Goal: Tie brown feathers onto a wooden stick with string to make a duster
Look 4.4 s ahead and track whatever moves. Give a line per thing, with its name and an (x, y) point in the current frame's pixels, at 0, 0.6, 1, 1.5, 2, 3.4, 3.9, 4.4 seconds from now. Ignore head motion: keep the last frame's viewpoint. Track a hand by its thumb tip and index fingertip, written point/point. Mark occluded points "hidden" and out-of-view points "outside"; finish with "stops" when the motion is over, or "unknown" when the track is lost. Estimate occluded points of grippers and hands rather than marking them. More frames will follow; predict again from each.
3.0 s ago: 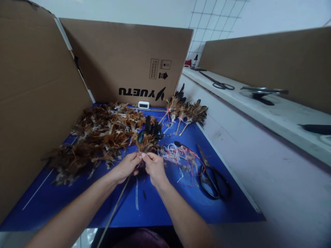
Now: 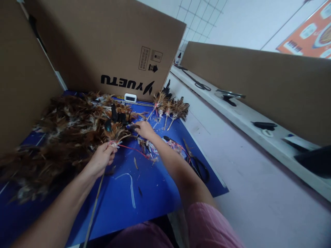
wooden stick with tied feathers (duster): (113, 140) (116, 142) (120, 144) stops
brown feather tuft: (133, 129) (134, 136) (126, 148) (127, 147) (126, 146) hidden hidden hidden
brown feather tuft: hidden hidden hidden hidden hidden (153, 122) (137, 133) (128, 136)
left hand: (119, 146)/(116, 148) (122, 147)/(118, 151) (125, 151)/(121, 154) (125, 153)/(124, 153) (128, 149)/(122, 155) (123, 146)/(117, 152) (126, 148)/(121, 153) (129, 149)/(125, 155)
right hand: (136, 129)/(133, 128) (141, 133)/(134, 133) (127, 149)/(123, 150) (126, 147)/(123, 146) (125, 146)/(124, 142) (154, 129)/(156, 123) (132, 137)/(133, 134) (121, 144)/(123, 144)

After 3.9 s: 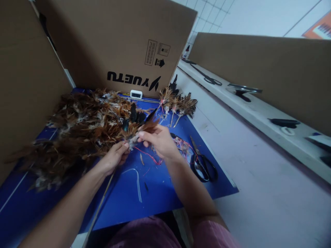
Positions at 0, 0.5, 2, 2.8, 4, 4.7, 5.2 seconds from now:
wooden stick with tied feathers (duster): (128, 139) (128, 140) (128, 138) (128, 141) (134, 143) (138, 141) (138, 139)
red string: (146, 153) (146, 153) (146, 153) (136, 148) (145, 152) (154, 150) (164, 172)
brown feather tuft: (145, 130) (134, 133) (133, 133) hidden hidden hidden hidden
left hand: (133, 144)/(128, 149) (136, 145)/(132, 151) (134, 144)/(131, 150) (135, 146)/(130, 150) (134, 151)/(132, 152) (137, 150)/(136, 151) (134, 152)/(132, 140)
right hand: (139, 133)/(141, 131) (128, 140)/(130, 141) (126, 140)/(129, 141) (132, 145)/(137, 151) (136, 149)/(142, 156) (138, 146)/(144, 155) (140, 145)/(144, 154)

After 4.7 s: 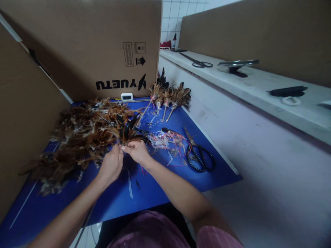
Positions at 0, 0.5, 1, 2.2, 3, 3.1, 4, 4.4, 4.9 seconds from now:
wooden stick with tied feathers (duster): (123, 142) (123, 140) (122, 141) (124, 140) (118, 143) (118, 143) (100, 141) (102, 141) (109, 143)
red string: (126, 147) (136, 167) (135, 168) (134, 164) (119, 148) (118, 149) (116, 149) (119, 151) (126, 157)
brown feather tuft: hidden hidden hidden hidden hidden hidden (131, 134) (134, 133) (111, 147)
left hand: (122, 150)/(123, 151) (120, 152)/(119, 141) (120, 149)/(121, 142) (124, 147)/(126, 148) (120, 147)/(120, 153) (119, 148)/(118, 153) (104, 144)/(104, 148) (106, 145)/(106, 151) (111, 148)/(111, 152)
right hand: (122, 146)/(130, 154) (125, 145)/(129, 153) (123, 146)/(129, 154) (124, 142)/(124, 150) (120, 147)/(122, 154) (120, 149)/(119, 154) (133, 139)/(131, 142) (136, 135)/(135, 136) (113, 147)/(110, 151)

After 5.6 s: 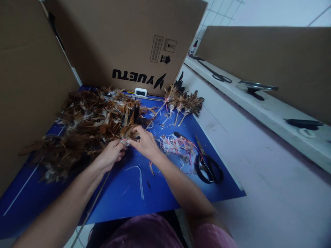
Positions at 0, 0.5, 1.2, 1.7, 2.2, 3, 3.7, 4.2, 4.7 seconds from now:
wooden stick with tied feathers (duster): (125, 138) (125, 138) (128, 139) (132, 140) (137, 139) (136, 140) (123, 136) (112, 131) (114, 134)
red string: (151, 165) (136, 144) (133, 144) (133, 146) hidden hidden (126, 141) (130, 138) (132, 141)
left hand: (130, 142)/(127, 146) (128, 144)/(125, 146) (133, 144)/(130, 148) (130, 147)/(131, 149) (135, 150)/(134, 143) (140, 144)/(139, 148) (128, 139)/(124, 144) (117, 135)/(115, 140) (119, 137)/(117, 142)
right hand: (129, 141)/(130, 132) (136, 148)/(135, 144) (131, 144)/(130, 148) (133, 146)/(134, 150) (138, 143)/(138, 150) (136, 143)/(136, 149) (128, 139)/(128, 145) (146, 119)/(146, 118) (148, 112)/(148, 113)

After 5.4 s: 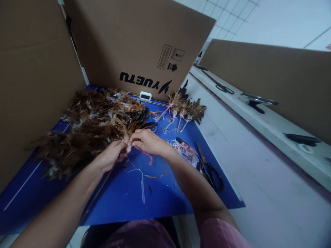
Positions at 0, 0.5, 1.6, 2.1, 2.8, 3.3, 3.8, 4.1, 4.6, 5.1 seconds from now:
wooden stick with tied feathers (duster): (126, 140) (126, 138) (130, 146) (131, 146) (132, 147) (133, 145) (131, 144) (131, 144) (132, 143) (135, 142)
red string: (145, 153) (152, 160) (144, 155) (145, 156) (146, 158) (148, 159) (147, 159) (147, 158) (141, 150) (142, 150)
brown feather tuft: hidden hidden hidden (64, 157) (85, 137) (135, 147) (136, 145) (135, 142) hidden hidden
right hand: (134, 143)/(130, 146) (131, 143)/(129, 141) (105, 127)/(101, 132) (72, 159)/(67, 163) (79, 134)/(87, 132) (136, 150)/(131, 151) (137, 147)/(132, 148) (135, 146)/(132, 144) (140, 154)/(140, 153) (138, 150)/(139, 155)

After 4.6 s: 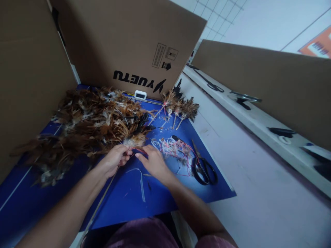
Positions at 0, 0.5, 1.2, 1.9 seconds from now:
wooden stick with tied feathers (duster): (130, 143) (133, 142) (140, 141) (141, 142)
left hand: (133, 147)/(132, 151) (139, 149)/(135, 153) (135, 153)/(134, 149) (139, 151)/(136, 146)
right hand: (138, 154)/(139, 153) (137, 149)/(137, 155) (142, 148)/(145, 156) (143, 147)/(146, 157)

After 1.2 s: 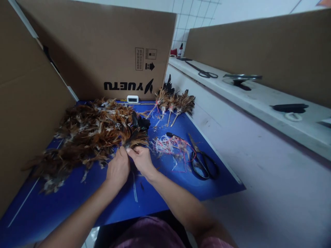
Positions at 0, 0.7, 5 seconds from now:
wooden stick with tied feathers (duster): (127, 144) (128, 144) (123, 161)
left hand: (123, 156)/(124, 152) (126, 153)/(126, 148) (132, 157)/(130, 157)
right hand: (129, 150)/(134, 158) (129, 149)/(134, 158) (65, 148)/(67, 145)

